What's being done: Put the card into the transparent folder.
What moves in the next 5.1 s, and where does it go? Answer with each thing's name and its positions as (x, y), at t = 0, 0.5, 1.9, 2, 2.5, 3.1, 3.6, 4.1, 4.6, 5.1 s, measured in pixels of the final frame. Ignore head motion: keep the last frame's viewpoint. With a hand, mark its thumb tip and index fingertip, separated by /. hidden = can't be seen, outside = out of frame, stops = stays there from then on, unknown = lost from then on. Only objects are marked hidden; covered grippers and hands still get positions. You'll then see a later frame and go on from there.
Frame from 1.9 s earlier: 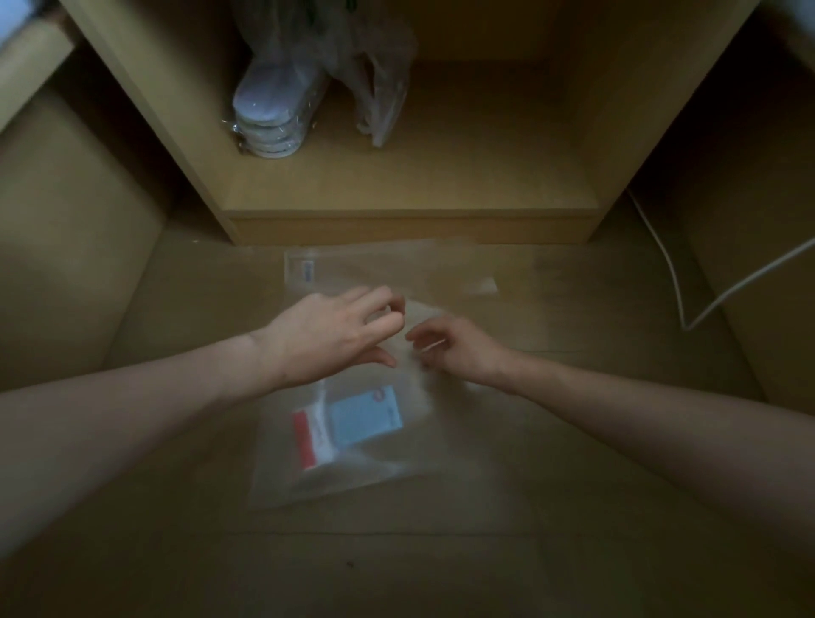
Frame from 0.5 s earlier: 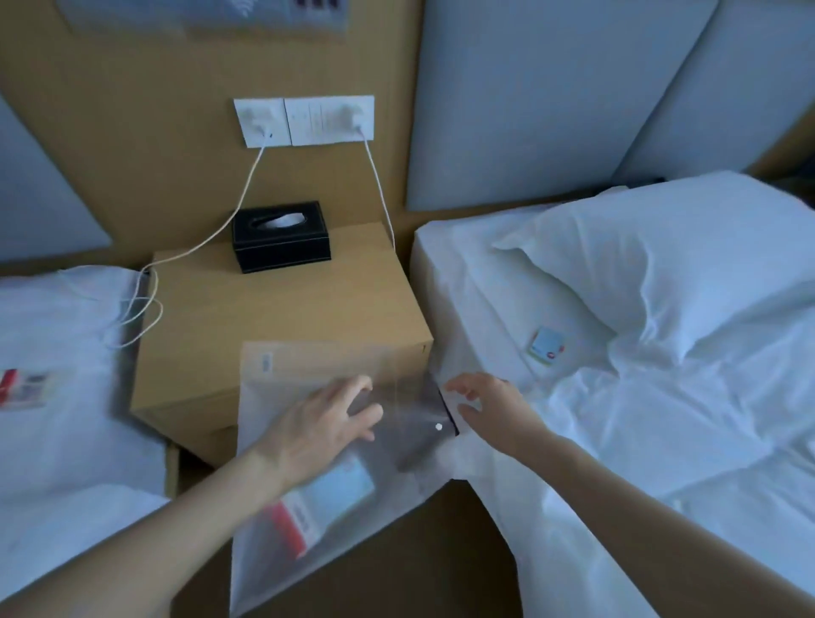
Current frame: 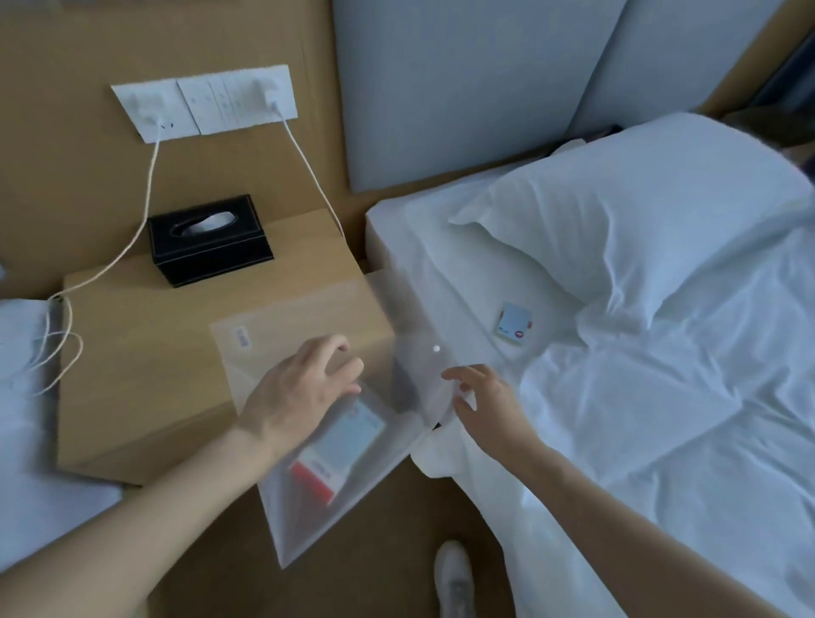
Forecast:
transparent plastic folder: (334, 401) (398, 299) (332, 354) (316, 375) (149, 500) outside outside outside outside outside
small light blue card pack: (513, 324) (513, 311) (356, 349) (340, 384) (215, 510) outside outside outside outside outside
left hand: (377, 387)/(377, 358) (422, 293)/(400, 299) (328, 385)/(328, 358) (309, 405)/(312, 386) (171, 546)/(173, 499) outside outside outside outside outside
right hand: (461, 392)/(439, 371) (511, 323)/(518, 308) (371, 366)/(343, 343) (352, 400)/(320, 375) (236, 506)/(209, 491) outside outside outside outside outside

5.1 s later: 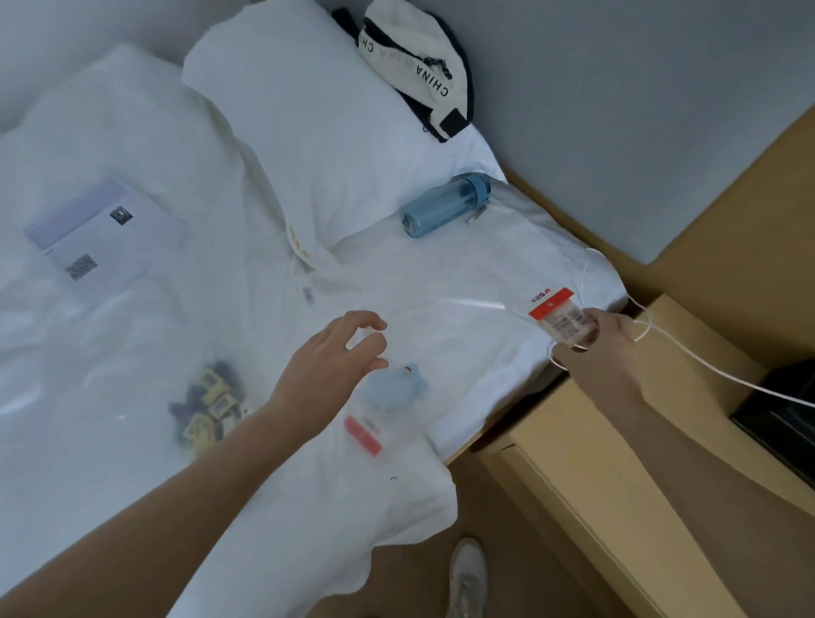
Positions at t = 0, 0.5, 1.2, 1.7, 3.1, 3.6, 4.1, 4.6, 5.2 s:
transparent plastic folder: (382, 370) (386, 372) (389, 377) (423, 475) outside hidden outside outside outside
small light blue card pack: (395, 387) (403, 409) (412, 403) (432, 518) outside outside outside outside outside
red-striped barcode card pack: (562, 317) (429, 366) (392, 431) (399, 546) outside outside outside outside outside
left hand: (378, 366)/(369, 355) (390, 401)/(388, 391) (388, 400)/(377, 397) (423, 530)/(419, 529) outside unknown
right hand: (555, 348)/(579, 314) (439, 389)/(431, 355) (492, 363)/(487, 337) (538, 519)/(531, 508) outside unknown

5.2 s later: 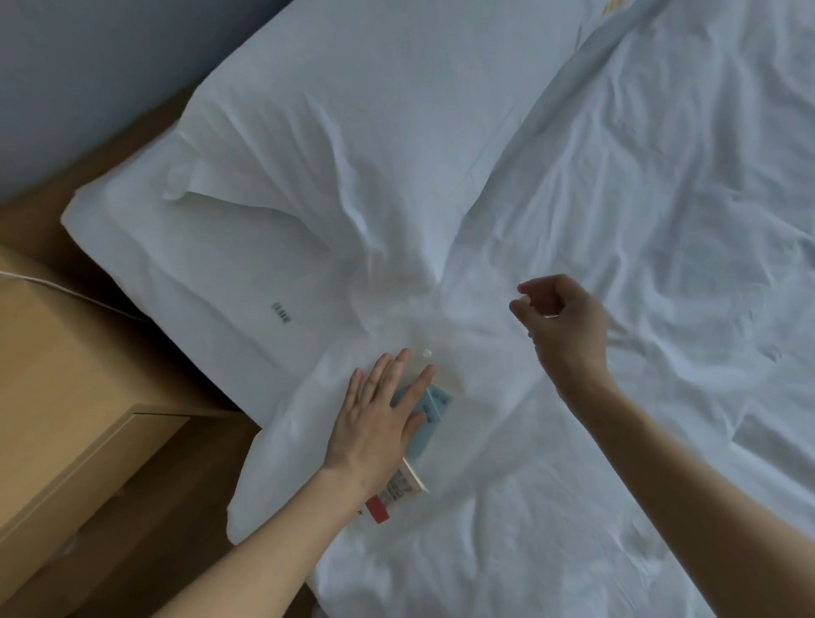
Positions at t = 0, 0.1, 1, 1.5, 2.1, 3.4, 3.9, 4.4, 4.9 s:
transparent plastic folder: (388, 382) (390, 385) (397, 387) (393, 389) (389, 385) (388, 386) (382, 383) (361, 360) hidden
small light blue card pack: (423, 415) (423, 415) (423, 415) (423, 415) (423, 415) (423, 415) (399, 415) (380, 421) hidden
red-striped barcode card pack: (392, 492) (392, 492) (392, 492) (392, 492) (392, 492) (392, 492) (381, 492) (359, 493) hidden
left hand: (419, 406)/(421, 353) (422, 403)/(426, 354) (422, 400)/(421, 362) (422, 401)/(421, 366) (427, 410)/(428, 361) (408, 415)/(401, 359) (308, 399)/(285, 363) (274, 405)/(269, 388) unknown
right hand: (518, 298)/(519, 289) (517, 304)/(516, 294) (512, 407)/(546, 361) (525, 328)/(537, 310) (450, 375)/(437, 357) (434, 391)/(427, 353) (455, 369)/(469, 340) (469, 358)/(463, 363) unknown

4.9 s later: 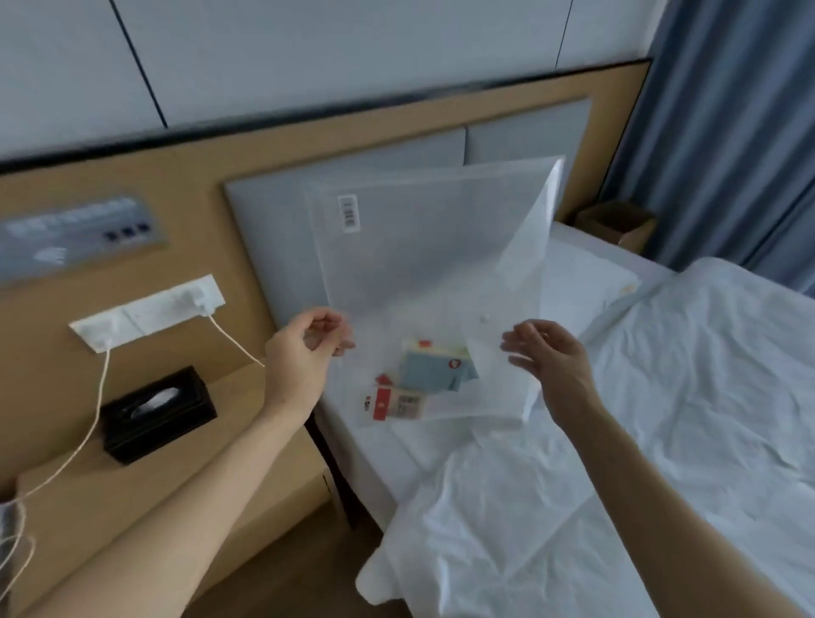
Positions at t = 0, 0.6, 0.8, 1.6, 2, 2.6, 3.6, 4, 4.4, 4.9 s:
transparent plastic folder: (433, 296) (94, 89) (84, 213) outside outside outside hidden hidden hidden hidden
small light blue card pack: (432, 367) (128, 262) (85, 319) outside outside outside hidden hidden hidden hidden
red-striped barcode card pack: (395, 404) outside outside outside outside outside hidden hidden hidden hidden
left hand: (345, 328)/(342, 320) outside outside outside unknown
right hand: (524, 328)/(516, 329) (296, 155)/(285, 161) (227, 222)/(219, 234) (98, 187)/(96, 204) outside outside unknown

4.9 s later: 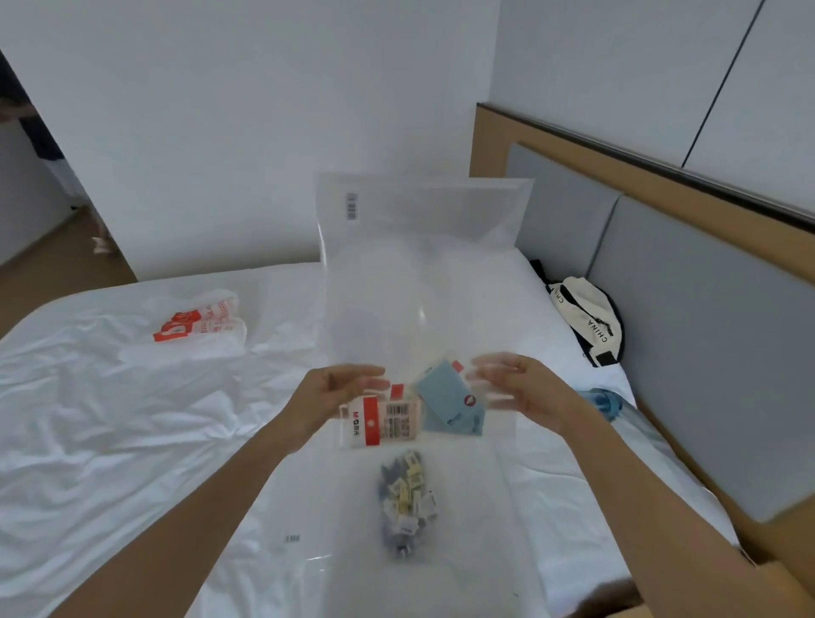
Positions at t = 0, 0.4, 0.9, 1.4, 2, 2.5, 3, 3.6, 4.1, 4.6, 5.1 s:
transparent plastic folder: (418, 312) (421, 301) (434, 324) (492, 351) (536, 407) (561, 434) (560, 457) (554, 481) (569, 487) (556, 502) (568, 452)
small light blue card pack: (447, 392) (451, 386) (456, 412) (507, 416) (554, 431) (563, 419) (561, 409) (565, 412) (573, 436) (576, 490) (600, 435)
red-striped barcode card pack: (385, 422) (385, 417) (382, 441) (423, 439) (468, 410) (474, 410) (477, 410) (490, 405) (508, 402) (489, 428) (529, 371)
left hand: (370, 381)/(383, 373) (376, 357)/(386, 345) (378, 369)/(391, 354) (422, 369)/(435, 353) (469, 356)/(477, 355) (464, 346)/(480, 344) (444, 359)/(471, 357) (460, 349)/(482, 363) (461, 351)/(519, 383) (460, 357)/(504, 387) (455, 322)/(465, 306)
right hand: (478, 375)/(468, 365) (473, 365)/(464, 345) (491, 374)/(475, 350) (548, 377)/(537, 354) (600, 400)/(584, 368) (611, 385)/(593, 365) (617, 390)/(607, 376) (674, 413)/(640, 405) (583, 431)/(556, 374) (558, 455)/(549, 444) (582, 415)/(576, 397)

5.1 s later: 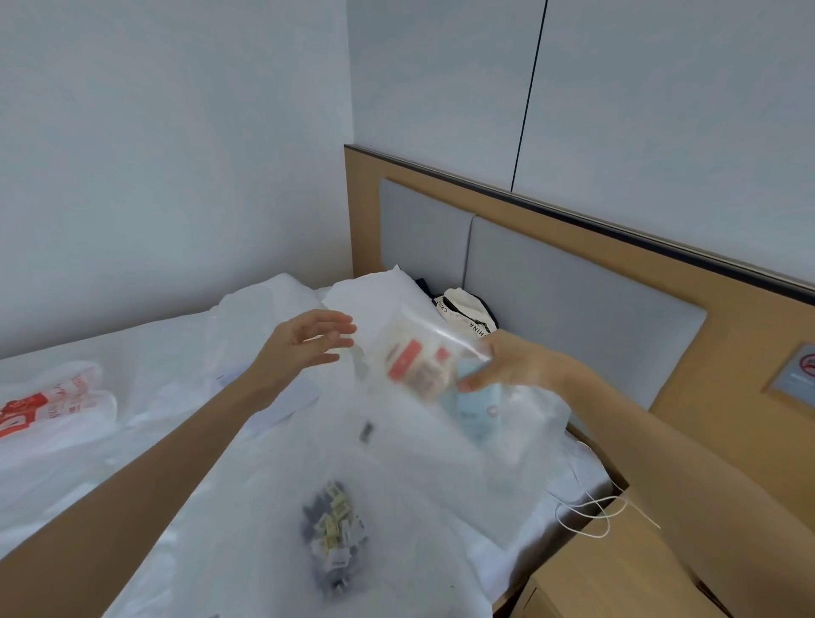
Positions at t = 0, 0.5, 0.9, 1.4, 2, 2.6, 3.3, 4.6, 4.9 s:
transparent plastic folder: (456, 427) (431, 322) (424, 332) (414, 328) (405, 324) (413, 322) (410, 344) (428, 320) (420, 319)
small light blue card pack: (476, 405) (463, 337) (458, 348) (440, 349) (425, 346) (435, 348) (431, 363) (430, 332) (424, 336)
red-striped barcode card pack: (415, 367) (444, 268) (451, 277) (447, 280) (440, 281) (446, 280) (421, 291) (425, 262) (414, 261)
left hand: (343, 336)/(351, 321) (385, 342)/(345, 301) (376, 336)/(346, 289) (355, 312)/(333, 277) (347, 299)/(328, 278) (402, 312)/(376, 282) (430, 300)/(367, 256) (421, 336)/(389, 293) (417, 334)/(379, 294)
right hand: (460, 392)/(455, 380) (455, 318)/(466, 313) (459, 334)/(457, 327) (451, 356)/(435, 331) (429, 347)/(436, 328) (437, 344)/(448, 326) (425, 368)/(427, 341) (420, 337)/(433, 308) (420, 331)/(430, 302)

